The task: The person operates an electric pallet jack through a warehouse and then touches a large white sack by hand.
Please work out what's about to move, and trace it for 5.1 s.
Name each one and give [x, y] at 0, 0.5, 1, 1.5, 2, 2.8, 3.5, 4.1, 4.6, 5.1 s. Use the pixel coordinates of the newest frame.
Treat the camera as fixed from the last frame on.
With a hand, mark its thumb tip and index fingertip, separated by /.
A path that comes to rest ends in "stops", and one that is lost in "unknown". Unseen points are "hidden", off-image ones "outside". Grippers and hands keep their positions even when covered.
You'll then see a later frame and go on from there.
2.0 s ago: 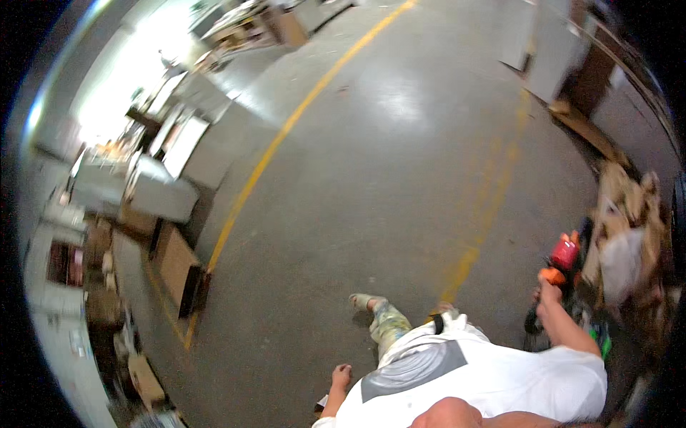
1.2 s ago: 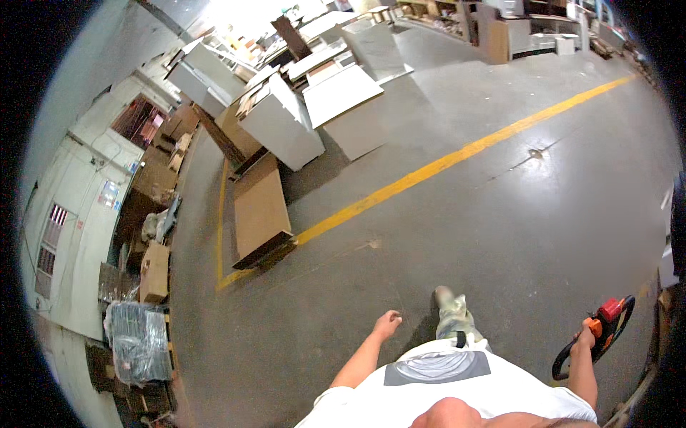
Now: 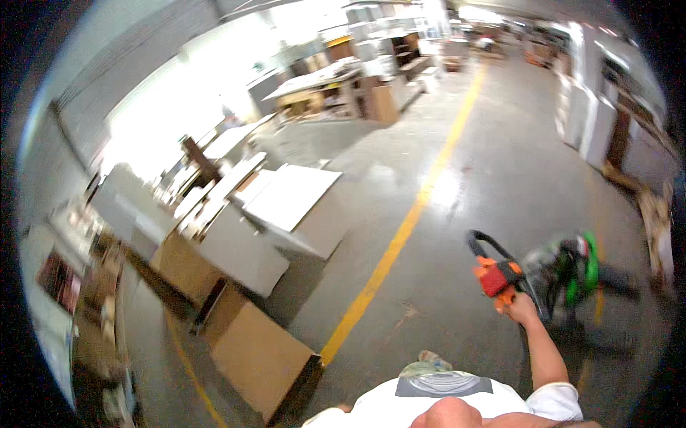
green electric pallet jack: [560, 273] [540, 356] outside outside outside outside outside outside [599, 401] [641, 308]
left hand: [353, 408]/[350, 404] [361, 385]/[359, 362] outside outside outside outside/[195, 425] outside outside outside [591, 369]/[599, 361]
right hand: [501, 308]/[509, 301] outside/[452, 417] outside outside outside outside outside outside outside [629, 370]/[626, 368]

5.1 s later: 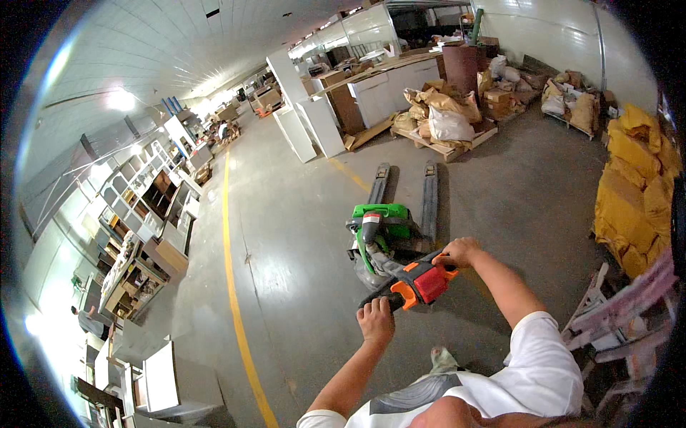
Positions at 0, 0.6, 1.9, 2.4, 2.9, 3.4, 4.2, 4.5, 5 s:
green electric pallet jack: [381, 229] [341, 174] [337, 127] [347, 112] [364, 103] [362, 101] [352, 98] stops
wooden pallet loaded with sacks: [442, 118] [442, 118] [442, 118] [442, 118] [442, 118] [442, 118] [442, 118] [442, 118] [367, 83]
left hand: [388, 309]/[384, 299] [337, 225]/[335, 217] [287, 157]/[284, 151] [309, 136]/[311, 128] [322, 124]/[324, 118] [323, 125]/[328, 124] stops
right hand: [433, 265]/[446, 259] [367, 190]/[383, 192] [293, 146]/[302, 158] [319, 130]/[332, 127] [327, 120]/[340, 120] [328, 117]/[339, 115] [331, 125]/[340, 114] [328, 125]/[332, 115] [328, 124]/[335, 117]

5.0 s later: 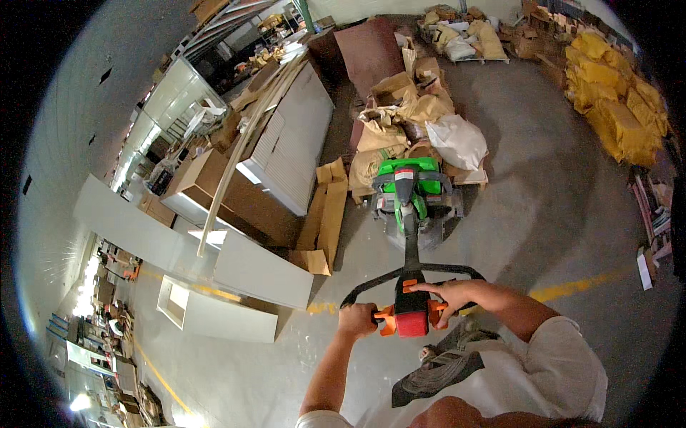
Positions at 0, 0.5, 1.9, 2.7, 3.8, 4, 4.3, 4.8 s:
green electric pallet jack: [409, 190] [438, 170] [533, 168] [629, 207] hidden hidden hidden hidden
wooden pallet loaded with sacks: [415, 131] [446, 116] [532, 105] [622, 144] hidden hidden hidden hidden
left hand: [373, 319]/[374, 313] [445, 312]/[437, 312] [577, 271]/[571, 272] [641, 313]/[637, 316] unknown
right hand: [442, 327]/[411, 288] [510, 281]/[469, 263] [590, 222]/[572, 222] [649, 260]/[645, 264] unknown

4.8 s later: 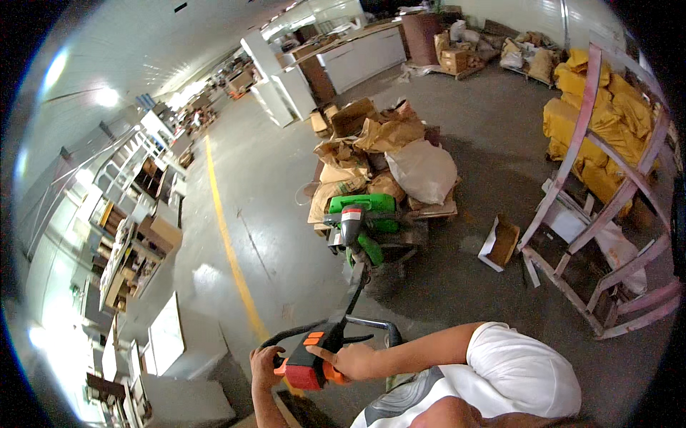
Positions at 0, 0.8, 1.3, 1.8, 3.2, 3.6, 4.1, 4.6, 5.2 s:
green electric pallet jack: [362, 227] outside outside outside [252, 376] [243, 339] [232, 321] [225, 305] [220, 291]
wooden pallet loaded with sacks: [381, 160] [382, 400] outside outside [283, 359] [274, 326] [252, 317] [235, 303] [221, 288]
left hand: [291, 365]/[281, 351] outside outside outside outside/[233, 424] [219, 392]/[215, 385] [198, 350]/[196, 343] [187, 309]/[188, 303] [196, 279]/[196, 273]
right hand: [346, 375]/[311, 344] outside outside outside outside [227, 403]/[251, 407] [199, 367]/[216, 375] [182, 329]/[193, 339] [183, 298]/[193, 307]

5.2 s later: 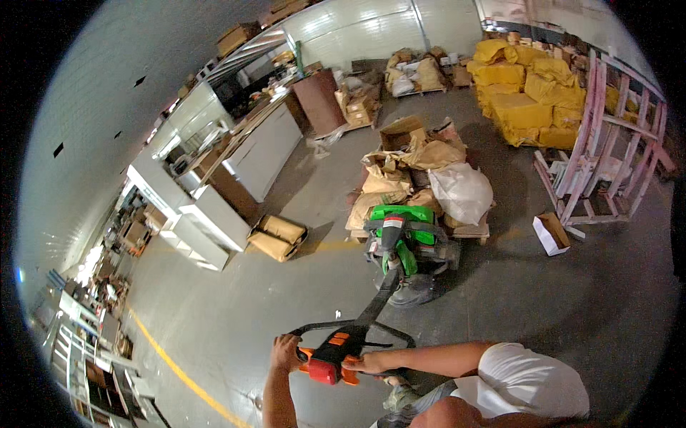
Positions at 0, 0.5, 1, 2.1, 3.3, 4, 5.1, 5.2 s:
green electric pallet jack: [401, 238] [377, 247] [347, 261] [351, 267] [367, 262] stops
wooden pallet loaded with sacks: [418, 179] [380, 193] [341, 216] [339, 236] [363, 233] [356, 227] [396, 184] [396, 184]
left hand: [305, 356]/[300, 341] [285, 309]/[285, 303] [323, 327]/[320, 321] [326, 305]/[324, 300] [354, 316]/[352, 308] [350, 315]/[347, 311] [336, 316]/[337, 309] [337, 317]/[337, 310]
right hand: [342, 363]/[365, 375] [308, 331]/[321, 337] [365, 336]/[378, 338] [356, 322]/[375, 324] [390, 334]/[384, 307] [395, 331]/[392, 305] [371, 342]/[377, 324] [371, 342]/[377, 325]

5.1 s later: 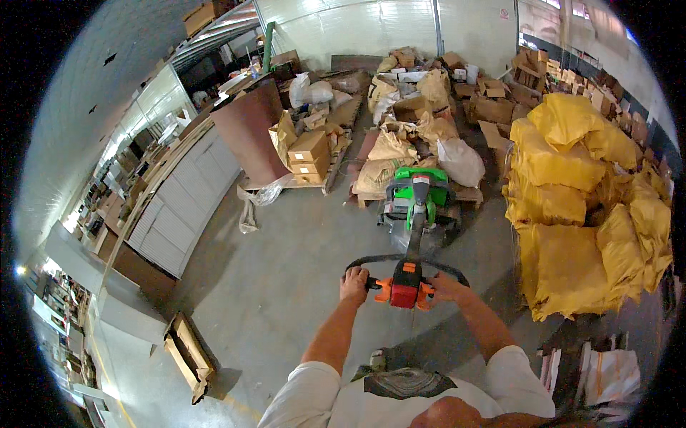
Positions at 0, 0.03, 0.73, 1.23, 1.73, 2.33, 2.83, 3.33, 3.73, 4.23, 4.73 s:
green electric pallet jack: [420, 198] [420, 197] [407, 211] [354, 264] [275, 330] outside outside hidden hidden hidden hidden
left hand: [364, 285]/[366, 273] [364, 287]/[366, 275] [321, 396]/[314, 394] [291, 399]/[288, 393] outside outside unknown
right hand: [427, 309]/[427, 286] [427, 310]/[426, 287] [410, 308]/[421, 295] [346, 343]/[359, 321] [270, 394]/[279, 371] outside outside unknown

